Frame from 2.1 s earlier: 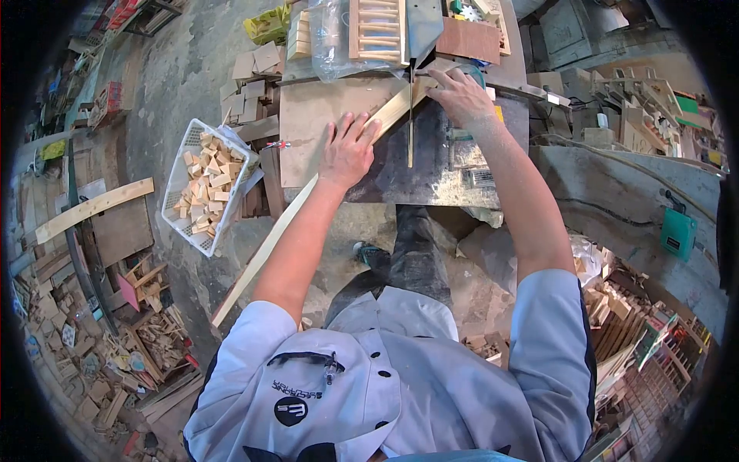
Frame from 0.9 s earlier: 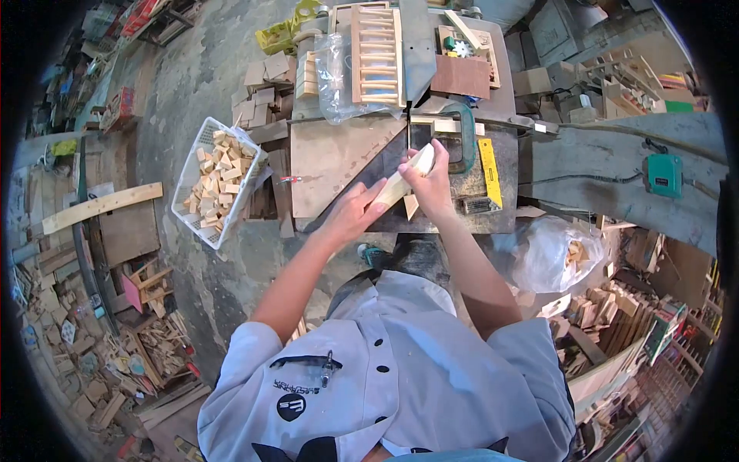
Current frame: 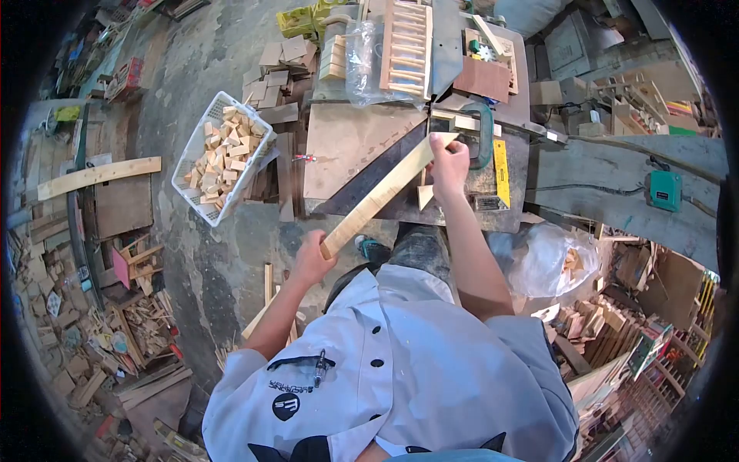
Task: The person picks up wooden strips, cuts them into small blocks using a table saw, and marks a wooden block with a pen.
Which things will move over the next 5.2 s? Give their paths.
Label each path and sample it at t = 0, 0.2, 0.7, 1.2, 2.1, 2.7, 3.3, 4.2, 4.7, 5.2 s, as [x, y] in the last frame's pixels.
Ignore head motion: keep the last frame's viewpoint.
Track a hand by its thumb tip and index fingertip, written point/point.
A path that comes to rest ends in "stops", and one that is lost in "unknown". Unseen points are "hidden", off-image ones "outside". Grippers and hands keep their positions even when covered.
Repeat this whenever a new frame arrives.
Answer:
long wooden strip: [335, 240] [327, 224] [327, 210] [336, 203] [334, 199] [336, 179] [335, 162] [333, 176] [329, 203] [343, 222]
triangular wooden block: hidden hidden hidden hidden hidden hidden [441, 78] [441, 94] [427, 170] [427, 170]
left hand: [339, 261]/[328, 241] [327, 243]/[318, 226] [325, 227]/[318, 211] [331, 222]/[323, 204] [386, 170]/[395, 151] [388, 154]/[397, 133] [390, 135]/[399, 113] [389, 150]/[398, 127] [388, 172]/[395, 150] [394, 182]/[397, 171]
right hand: [433, 133]/[443, 141] [420, 140]/[435, 141] [420, 137]/[424, 144] [426, 133]/[430, 141] [460, 134]/[447, 119] [461, 118]/[448, 107] [459, 99]/[448, 89] [455, 110]/[451, 103] [439, 174]/[436, 163] [429, 142]/[433, 148]

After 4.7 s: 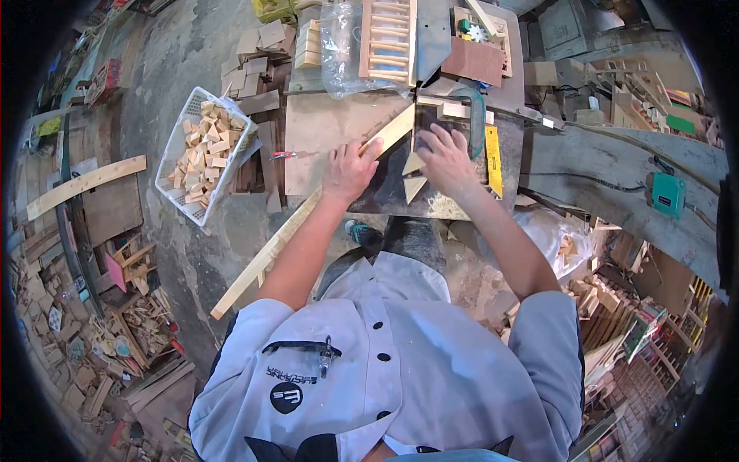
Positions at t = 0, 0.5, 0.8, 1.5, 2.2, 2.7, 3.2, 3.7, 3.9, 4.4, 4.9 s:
long wooden strip: [312, 202] [326, 225] [332, 259] [313, 206] [318, 199] [325, 191] [318, 194] [318, 186] [318, 176] [318, 155] [318, 142]
left hand: [372, 165]/[379, 142] [376, 181]/[380, 167] [361, 204]/[370, 210] [313, 222]/[304, 202] [318, 216]/[311, 195] [325, 209]/[321, 185] [367, 159]/[381, 140] [369, 159]/[383, 133] [369, 148]/[383, 124] [371, 129]/[383, 105] [372, 114]/[385, 89]
right hand: [426, 166]/[423, 154] [414, 135]/[419, 140] [402, 163]/[414, 155] [407, 124]/[417, 132] [409, 119]/[416, 129] [415, 114]/[419, 126] [437, 115]/[435, 107] [448, 116]/[434, 104] [448, 106]/[437, 97] [447, 87]/[436, 77] [451, 74]/[435, 63]

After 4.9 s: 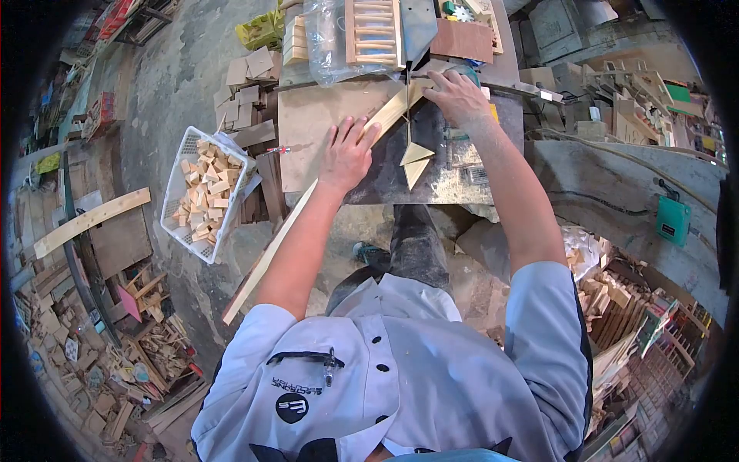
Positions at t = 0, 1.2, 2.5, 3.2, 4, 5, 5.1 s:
long wooden strip: [314, 187] [314, 250] [311, 258] [307, 263] [310, 261] [310, 255] [311, 252]
triangular wooden block: [413, 173] [413, 173] [413, 173] [353, 182] [312, 159] [316, 155] [316, 155]
triangular wooden block: [415, 154] [404, 233] [293, 176] [282, 170] stops
triangular wooden block: [419, 88] [420, 206] [309, 168] [298, 165] stops
left hand: [366, 152]/[377, 126] [367, 206]/[376, 183] [366, 205]/[369, 193] [368, 210]/[372, 187] [373, 205]/[371, 183] [371, 210]/[361, 182] [371, 209]/[362, 181]
right hand: [445, 102]/[427, 91] [422, 209]/[425, 192] [299, 178]/[314, 146] [372, 188]/[370, 166] [309, 181]/[311, 153] [406, 174]/[424, 173] [399, 178]/[413, 178]

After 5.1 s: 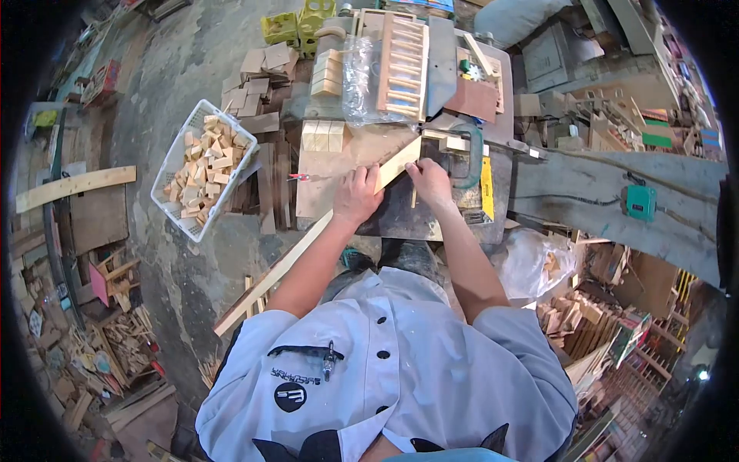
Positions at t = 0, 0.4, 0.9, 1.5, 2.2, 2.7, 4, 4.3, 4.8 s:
long wooden strip: [318, 228] [321, 223] [336, 292] [320, 270] [326, 225] [338, 215] [334, 199] [335, 187] [336, 170]
left hand: [380, 192]/[377, 164] [379, 190]/[371, 166] [375, 252]/[371, 267] [322, 284]/[310, 277] [325, 240]/[317, 225] [348, 220]/[344, 198] [386, 167]/[398, 150] [386, 158]/[397, 139] [388, 143]/[399, 124]
right hand: [408, 166]/[419, 170] [389, 220]/[399, 197] [412, 208]/[412, 203] [412, 175]/[433, 170] [406, 160]/[412, 165] [411, 156]/[417, 163] [450, 138]/[435, 127] [449, 129]/[436, 117] [450, 115]/[437, 104]

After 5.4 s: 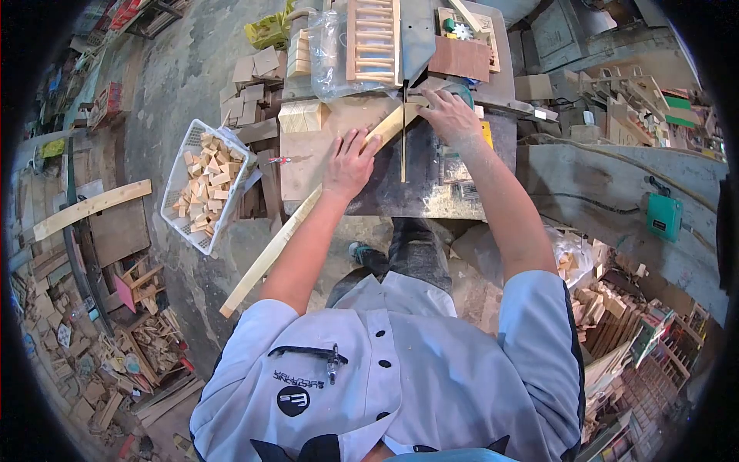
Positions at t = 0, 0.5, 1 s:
long wooden strip: [314, 196] [310, 241] [304, 250]
triangular wooden block: [412, 111] [413, 174] [338, 153]
left hand: [368, 159]/[377, 136] [370, 192]/[377, 175] [370, 197]/[367, 186]
right hand: [432, 118]/[419, 109] [423, 170]/[415, 158] [332, 163]/[351, 145]

